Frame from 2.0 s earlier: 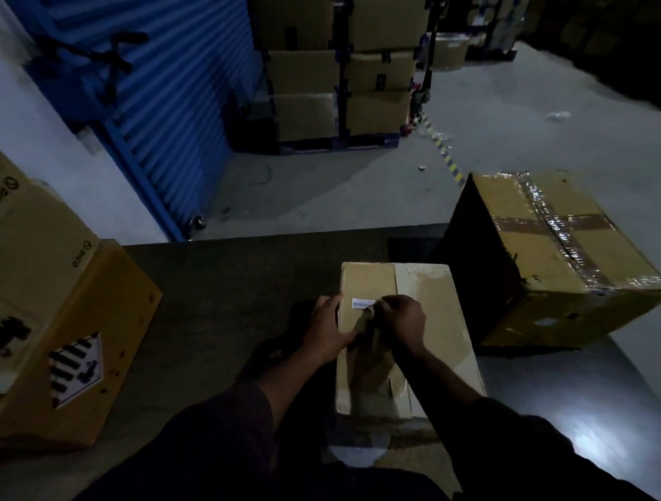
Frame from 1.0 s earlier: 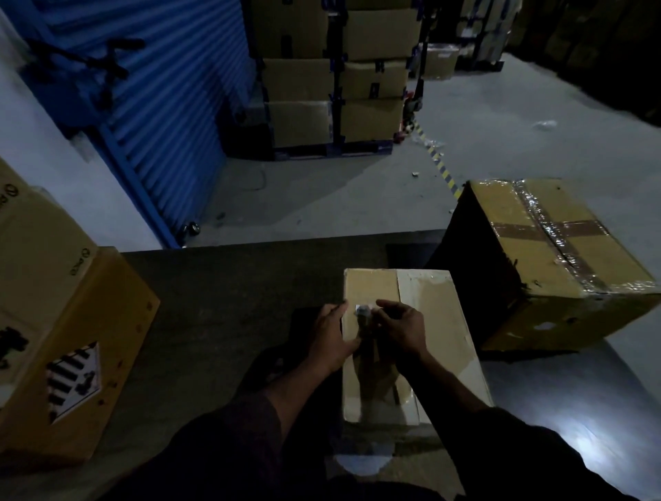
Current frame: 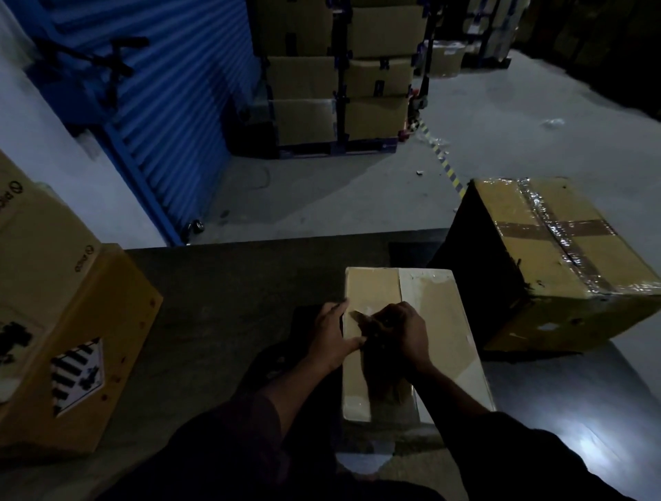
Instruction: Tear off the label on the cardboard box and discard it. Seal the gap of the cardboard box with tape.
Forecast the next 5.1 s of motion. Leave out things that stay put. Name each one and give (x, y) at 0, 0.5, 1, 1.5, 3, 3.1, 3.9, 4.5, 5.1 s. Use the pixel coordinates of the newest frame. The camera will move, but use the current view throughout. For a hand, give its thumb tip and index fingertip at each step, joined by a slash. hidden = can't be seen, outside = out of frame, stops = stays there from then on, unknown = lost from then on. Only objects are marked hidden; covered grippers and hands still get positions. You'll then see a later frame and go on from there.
small white label: (370, 318) (387, 317) (444, 338) (605, 500) outside outside hidden hidden hidden
left hand: (365, 337)/(345, 297) (369, 340)/(346, 301) (416, 340)/(412, 327) (561, 463)/(563, 447) outside outside outside (558, 403)/(553, 390) (359, 333)/(339, 313)
right hand: (367, 319)/(374, 322) (394, 320)/(396, 321) (455, 344)/(452, 349) outside outside outside outside (544, 405)/(538, 402) (366, 351)/(371, 321)

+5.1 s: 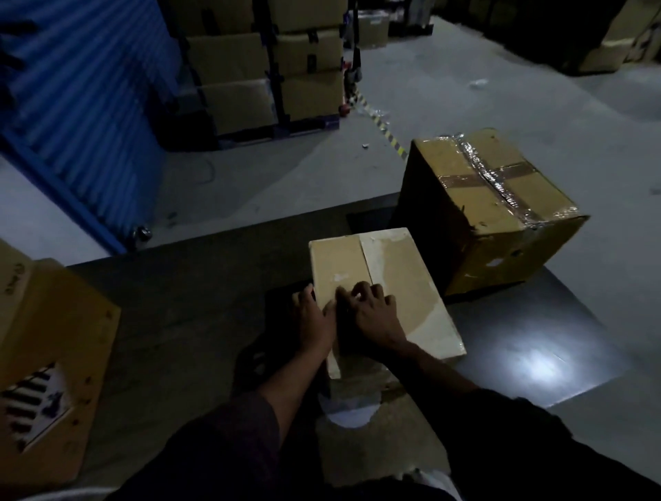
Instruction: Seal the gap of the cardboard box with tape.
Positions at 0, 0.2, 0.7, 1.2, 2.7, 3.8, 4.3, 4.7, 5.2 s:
left hand: (332, 301)/(310, 286) (329, 293)/(312, 286) (330, 292)/(314, 286) (327, 292)/(313, 287) (322, 293)/(313, 285) stops
right hand: (341, 315)/(341, 286) (337, 302)/(337, 273) (340, 304)/(340, 273) (334, 304)/(332, 274) (337, 309)/(338, 272) (344, 303)/(346, 266) (350, 301)/(352, 265) (336, 294)/(338, 268) (341, 296)/(347, 266)

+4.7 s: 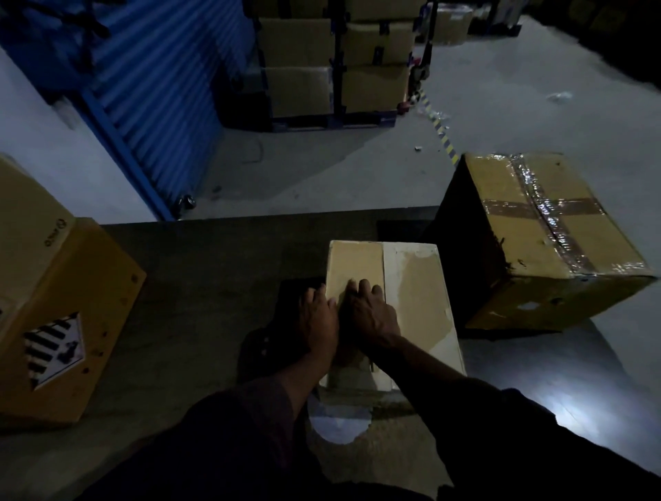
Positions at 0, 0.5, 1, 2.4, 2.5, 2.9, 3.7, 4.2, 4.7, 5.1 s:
right hand: (343, 306)/(351, 279) (348, 308)/(362, 278) (353, 307)/(365, 276) (354, 307)/(359, 277) (340, 316)/(341, 283) (375, 299)/(376, 271) (348, 311)/(356, 279) (358, 307)/(371, 275) (354, 309)/(354, 289) (355, 287)/(353, 281)

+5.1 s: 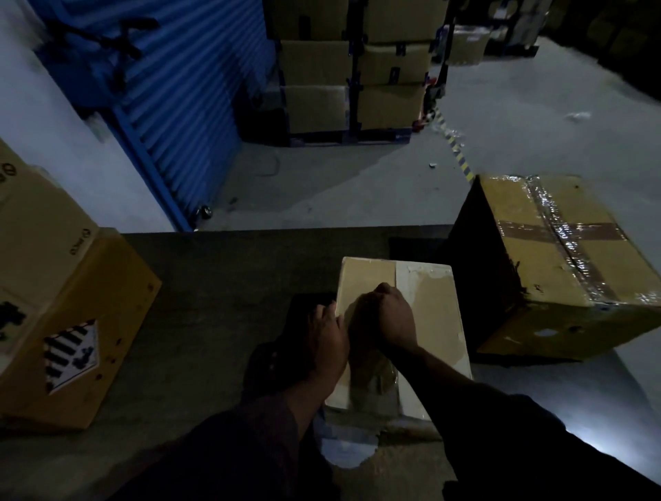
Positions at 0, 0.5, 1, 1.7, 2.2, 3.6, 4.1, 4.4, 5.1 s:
left hand: (339, 316)/(333, 303) (339, 315)/(334, 301) (340, 315)/(333, 300) (340, 315)/(332, 304) (341, 317)/(334, 304) (341, 316)/(337, 301) (346, 320)/(346, 303) (362, 312)/(365, 304) (367, 311)/(369, 306)
right hand: (365, 306)/(363, 300) (363, 306)/(365, 297) (361, 319)/(367, 308) (354, 332)/(361, 318) (357, 335)/(365, 307) (366, 308)/(367, 300) (398, 340)/(404, 338) (394, 336)/(399, 327) (393, 337)/(398, 342)

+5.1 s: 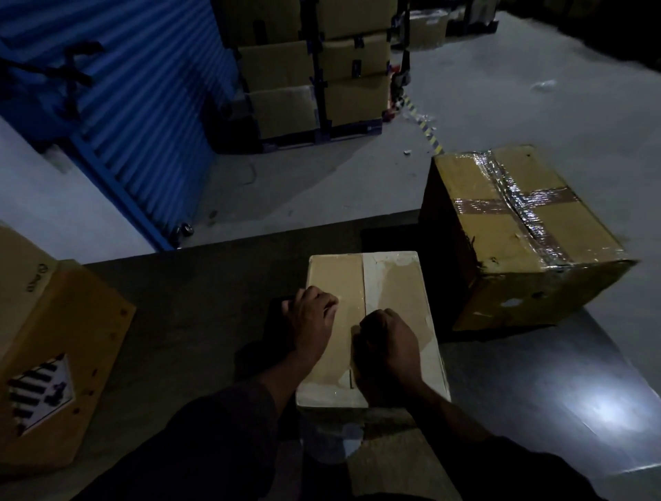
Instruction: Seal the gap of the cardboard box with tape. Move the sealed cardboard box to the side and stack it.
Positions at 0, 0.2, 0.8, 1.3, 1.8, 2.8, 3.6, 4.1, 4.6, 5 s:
tan cardboard box with white torn patches: (369, 329) (369, 329) (369, 329) (369, 329) (369, 329) (369, 329) (369, 329) (418, 383) (431, 290) (552, 176)
left hand: (333, 307)/(335, 301) (332, 308)/(334, 304) (333, 308)/(328, 305) (320, 305)/(315, 299) (321, 309)/(318, 299) (363, 353)/(338, 322) (373, 372)/(345, 353) (362, 400)/(348, 386) (341, 325)/(372, 324) (479, 193)/(447, 186)
right hand: (358, 329)/(363, 333) (358, 329)/(363, 334) (351, 310)/(352, 305) (332, 298)/(335, 297) (353, 329)/(358, 328) outside outside (499, 423)/(509, 392) (546, 370)/(569, 318) outside

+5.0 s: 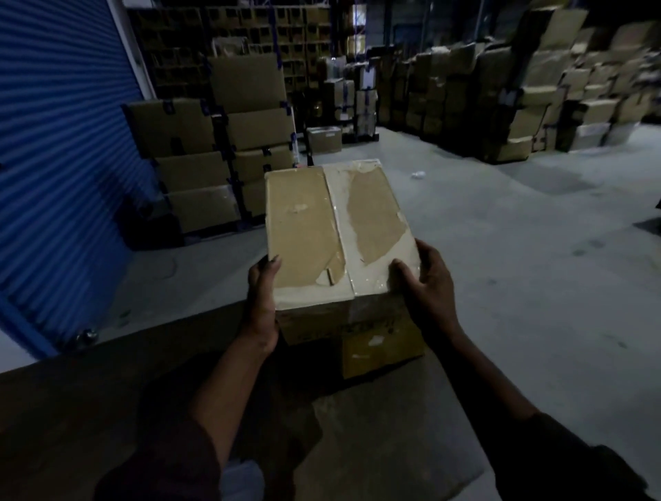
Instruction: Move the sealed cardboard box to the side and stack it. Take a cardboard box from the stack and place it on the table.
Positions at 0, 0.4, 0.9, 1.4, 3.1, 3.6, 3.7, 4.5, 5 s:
tan cardboard box with white torn patches: (341, 243) (376, 229) (368, 249) (374, 243) stops
PICO cardboard box with torn side patch: hidden hidden hidden hidden hidden hidden outside (162, 324) (189, 377)
left hand: (281, 258)/(279, 256) (342, 225)/(327, 213) (355, 242)/(325, 233) (344, 250)/(317, 236) unknown
right hand: (396, 260)/(413, 241) (421, 210)/(433, 203) (426, 224)/(428, 217) (347, 257)/(343, 245) unknown

